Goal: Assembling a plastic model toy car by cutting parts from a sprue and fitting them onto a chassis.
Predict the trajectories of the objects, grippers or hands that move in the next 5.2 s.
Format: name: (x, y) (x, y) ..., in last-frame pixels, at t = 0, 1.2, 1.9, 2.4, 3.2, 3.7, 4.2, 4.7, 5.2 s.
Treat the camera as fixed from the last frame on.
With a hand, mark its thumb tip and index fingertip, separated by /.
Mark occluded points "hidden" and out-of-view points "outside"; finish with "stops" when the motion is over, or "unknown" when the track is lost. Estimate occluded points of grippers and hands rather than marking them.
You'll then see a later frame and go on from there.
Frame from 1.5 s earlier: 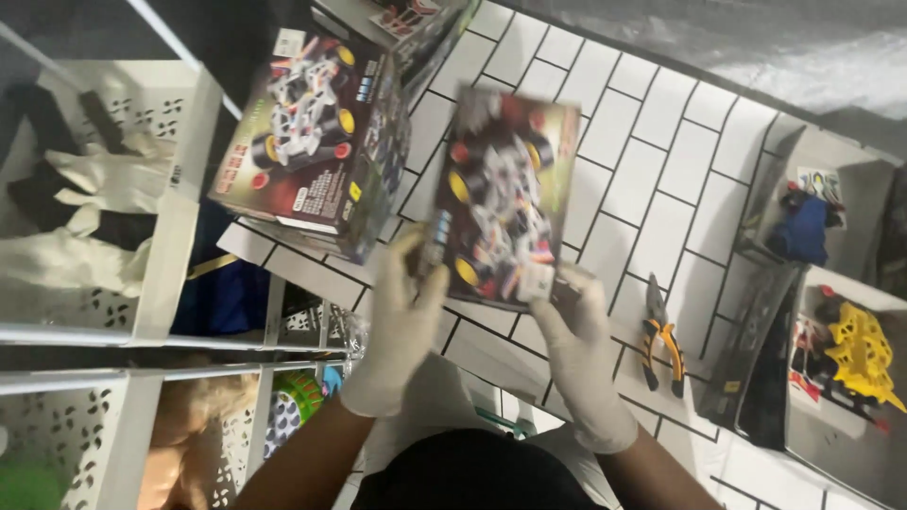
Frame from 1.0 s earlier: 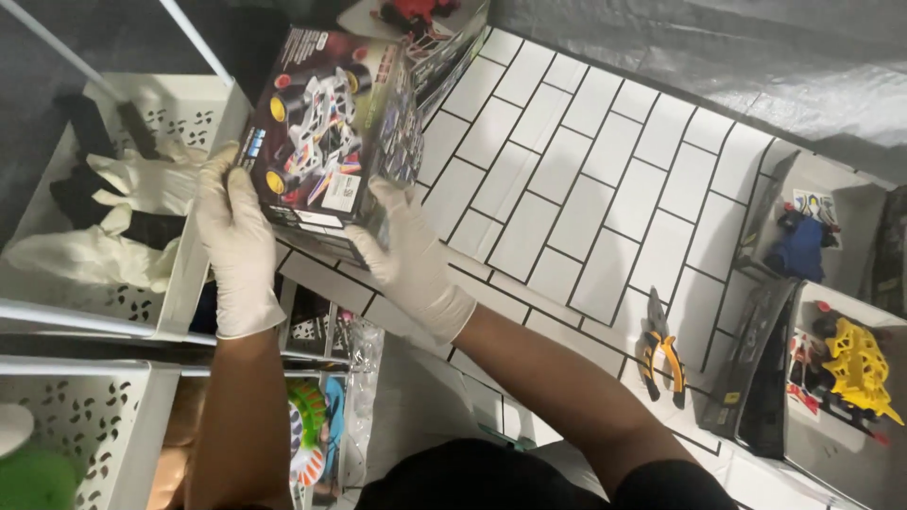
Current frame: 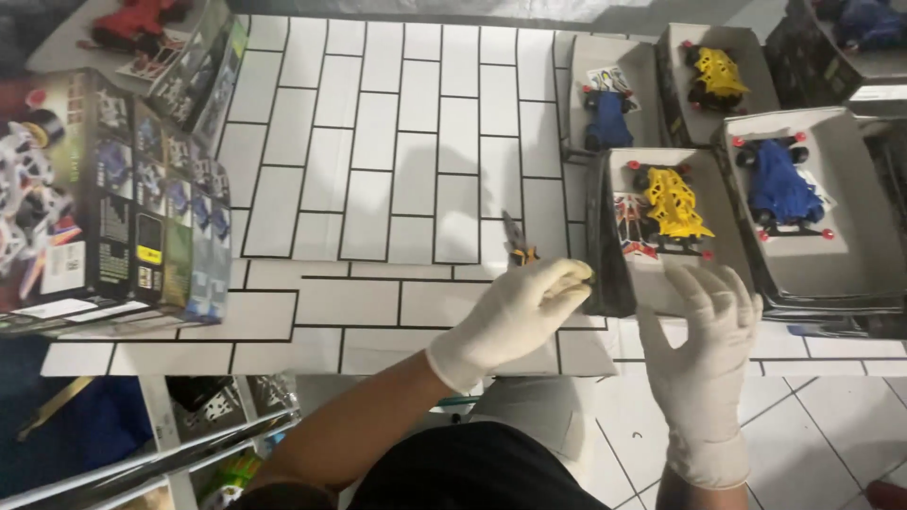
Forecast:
open cardboard box tray: (666, 234) (413, 272) (398, 296) stops
yellow toy car body shell: (673, 203) (673, 203) (419, 272) (419, 276) (424, 295) (420, 281) (417, 284) (384, 268) (369, 265)
black toy car chassis: (655, 215) (655, 215) (418, 309) (418, 313) (418, 322) (402, 287) (390, 281) (355, 273) (341, 270)
left hand: (587, 292)/(588, 276) (369, 343)/(372, 326) (409, 322)/(405, 281) (403, 317)/(405, 283) (401, 320)/(401, 295) (413, 319)/(408, 284) (403, 282)/(403, 261) (363, 259)/(363, 253) (342, 252)/(346, 245)
right hand: (637, 311)/(665, 268) (385, 382)/(387, 358) (433, 235)/(426, 228) (433, 237)/(430, 231) (376, 233)/(377, 225) (433, 271)/(444, 229) (420, 275)/(414, 243) (411, 306)/(416, 291) (417, 301)/(417, 298)

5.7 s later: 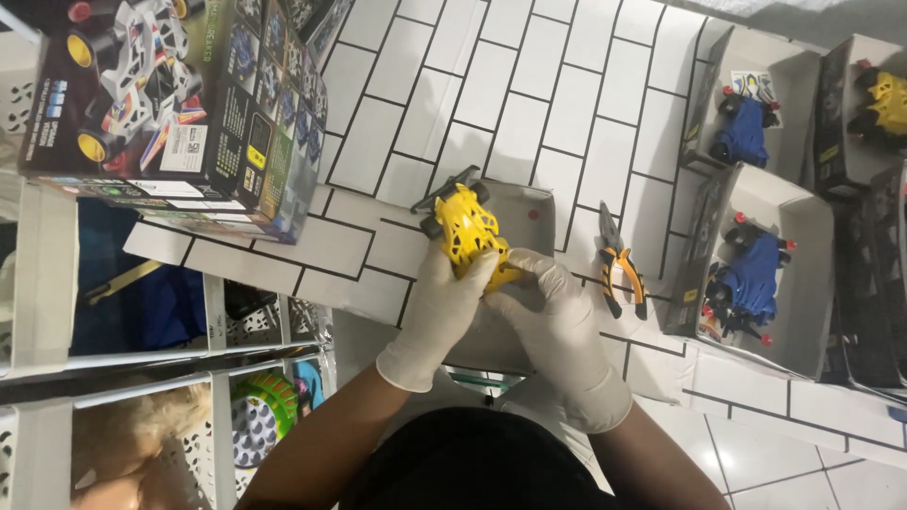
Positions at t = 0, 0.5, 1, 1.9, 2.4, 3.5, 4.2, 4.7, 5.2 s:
yellow toy car body shell: (472, 237) (474, 239) (483, 240) (489, 248) (475, 247) (507, 281) stops
black toy car chassis: (456, 227) (458, 233) (469, 241) (476, 250) (470, 246) (485, 283) (472, 302) stops
small silver motor: hidden hidden hidden hidden hidden (477, 315) (468, 310) stops
left hand: (501, 251)/(476, 226) (494, 257)/(474, 248) (511, 254)/(479, 220) (505, 266)/(484, 228) (489, 237)/(484, 224) (472, 244)/(469, 236) (503, 268)/(513, 225) (528, 242)/(533, 209) (510, 233)/(516, 208)
right hand: (489, 298)/(512, 261) (487, 295)/(495, 292) (499, 301)/(512, 283) (493, 303)/(502, 291) (480, 303)/(508, 237) (529, 251)/(519, 263) (514, 256)/(504, 253) (519, 232)/(523, 221) (516, 227)/(513, 211)

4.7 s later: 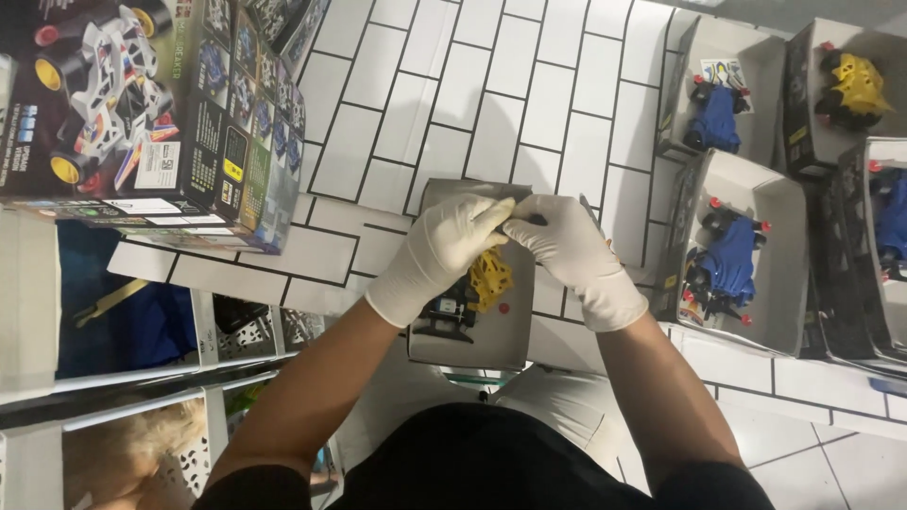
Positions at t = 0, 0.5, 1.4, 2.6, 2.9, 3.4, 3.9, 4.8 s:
black toy car chassis: (448, 300) (448, 300) (448, 300) (448, 300) (448, 300) (448, 300) (448, 300) (429, 279)
left hand: (507, 238)/(510, 205) (490, 230)/(494, 205) (499, 199)/(489, 176) (489, 230)/(490, 202) (493, 222)/(490, 205) (487, 234)/(485, 208) (474, 223)/(481, 193) (441, 253)/(416, 205)
right hand: (498, 228)/(502, 218) (496, 224)/(492, 208) (480, 228)/(484, 174) (480, 220)/(479, 209) (487, 228)/(489, 216) (484, 228)/(482, 218) (491, 214)/(477, 203) (458, 255)/(443, 228)

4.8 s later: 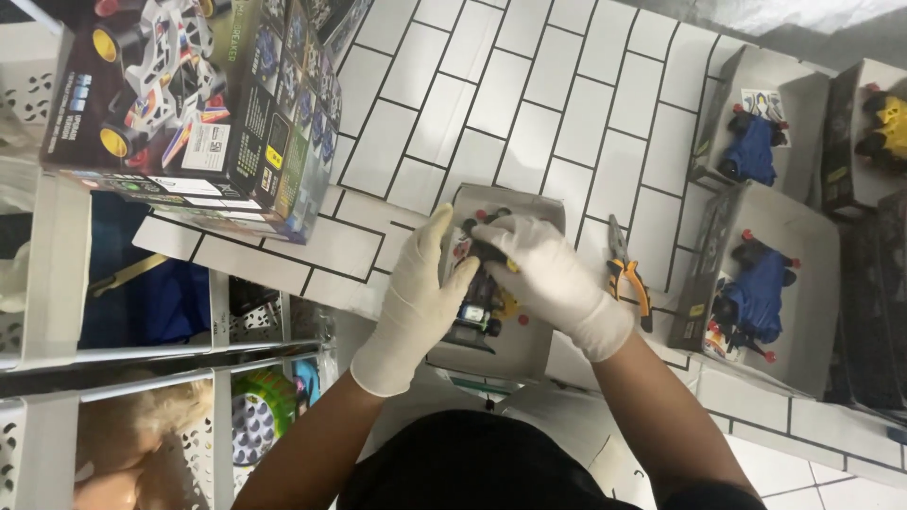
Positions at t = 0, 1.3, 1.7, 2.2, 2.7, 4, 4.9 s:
black toy car chassis: (479, 290) (481, 297) (483, 293) (484, 291) (467, 270) (476, 270) (465, 255)
small silver motor: (473, 313) (479, 319) (482, 315) (480, 318) (458, 301) (474, 296) (468, 282)
left hand: (476, 261)/(456, 210) (497, 263)/(496, 260) (493, 265)/(497, 253) (498, 273)/(499, 257) (472, 261)/(476, 243) (476, 256)/(482, 246) (481, 260)/(466, 226)
right hand: (488, 263)/(476, 234) (481, 265)/(480, 248) (485, 263)/(486, 249) (500, 254)/(497, 245) (526, 233)/(517, 219) (513, 266)/(506, 236) (514, 275)/(516, 240)

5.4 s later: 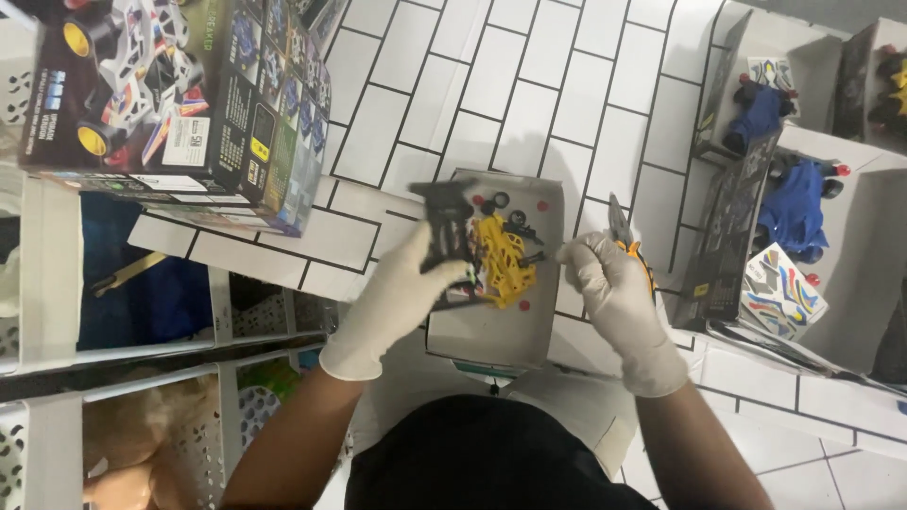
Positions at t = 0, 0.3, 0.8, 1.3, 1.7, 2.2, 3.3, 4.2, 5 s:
black toy car chassis: (451, 244) (499, 256) (483, 280) (483, 280) (481, 284) (481, 283) (494, 292) (472, 323) (459, 330)
axle with black wheels: (570, 255) (560, 255) (521, 222) (506, 189) hidden hidden hidden hidden hidden
small silver motor: (468, 281) (470, 287) (474, 295) (474, 295) (469, 309) (477, 308) (509, 261) hidden hidden
left hand: (480, 267)/(451, 222) (492, 297)/(480, 230) (515, 234)/(522, 207) (486, 218)/(494, 191) (483, 258)/(470, 242) (491, 261)/(487, 206) (519, 272)/(515, 226) (503, 300)/(502, 259) (499, 250)/(493, 262)
right hand: (574, 252)/(555, 258) (562, 256)/(543, 238) (510, 226)/(513, 211) (522, 201)/(511, 189) (504, 240)/(510, 224) (486, 254)/(479, 227) (527, 274)/(529, 255) (509, 263)/(501, 271) (534, 214)/(533, 221)

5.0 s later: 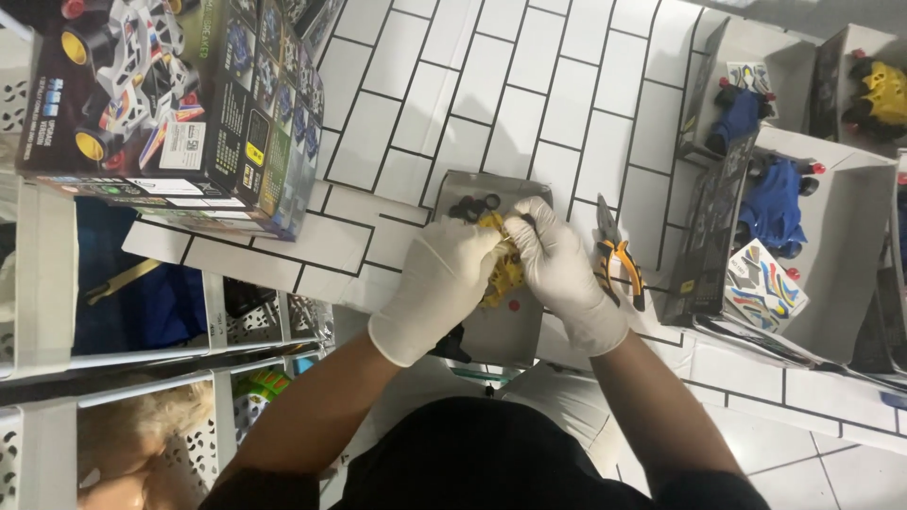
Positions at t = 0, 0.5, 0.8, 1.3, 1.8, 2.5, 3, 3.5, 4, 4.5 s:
black toy car chassis: (451, 337) (451, 337) (451, 337) (451, 337) (451, 337) (462, 274) (470, 264) (481, 260) (476, 281) (465, 302)
small silver motor: hidden hidden hidden hidden hidden hidden hidden hidden (511, 264) (476, 243)
left hand: (491, 249)/(485, 261) (491, 240)/(511, 187) (507, 240)/(515, 217) (516, 246)/(516, 218) (455, 231)/(476, 194) (490, 269)/(473, 228) (489, 276)/(487, 243) (486, 270)/(482, 236) (520, 281)/(496, 233) (492, 247)/(497, 252)
right hand: (525, 214)/(524, 220) (533, 226)/(521, 208) (504, 234)/(506, 223) (503, 236)/(512, 234) (494, 234)/(484, 215) (487, 256)/(492, 217) (491, 248)/(492, 242) (508, 244)/(507, 243) (515, 260)/(513, 250) (589, 276)/(628, 244)

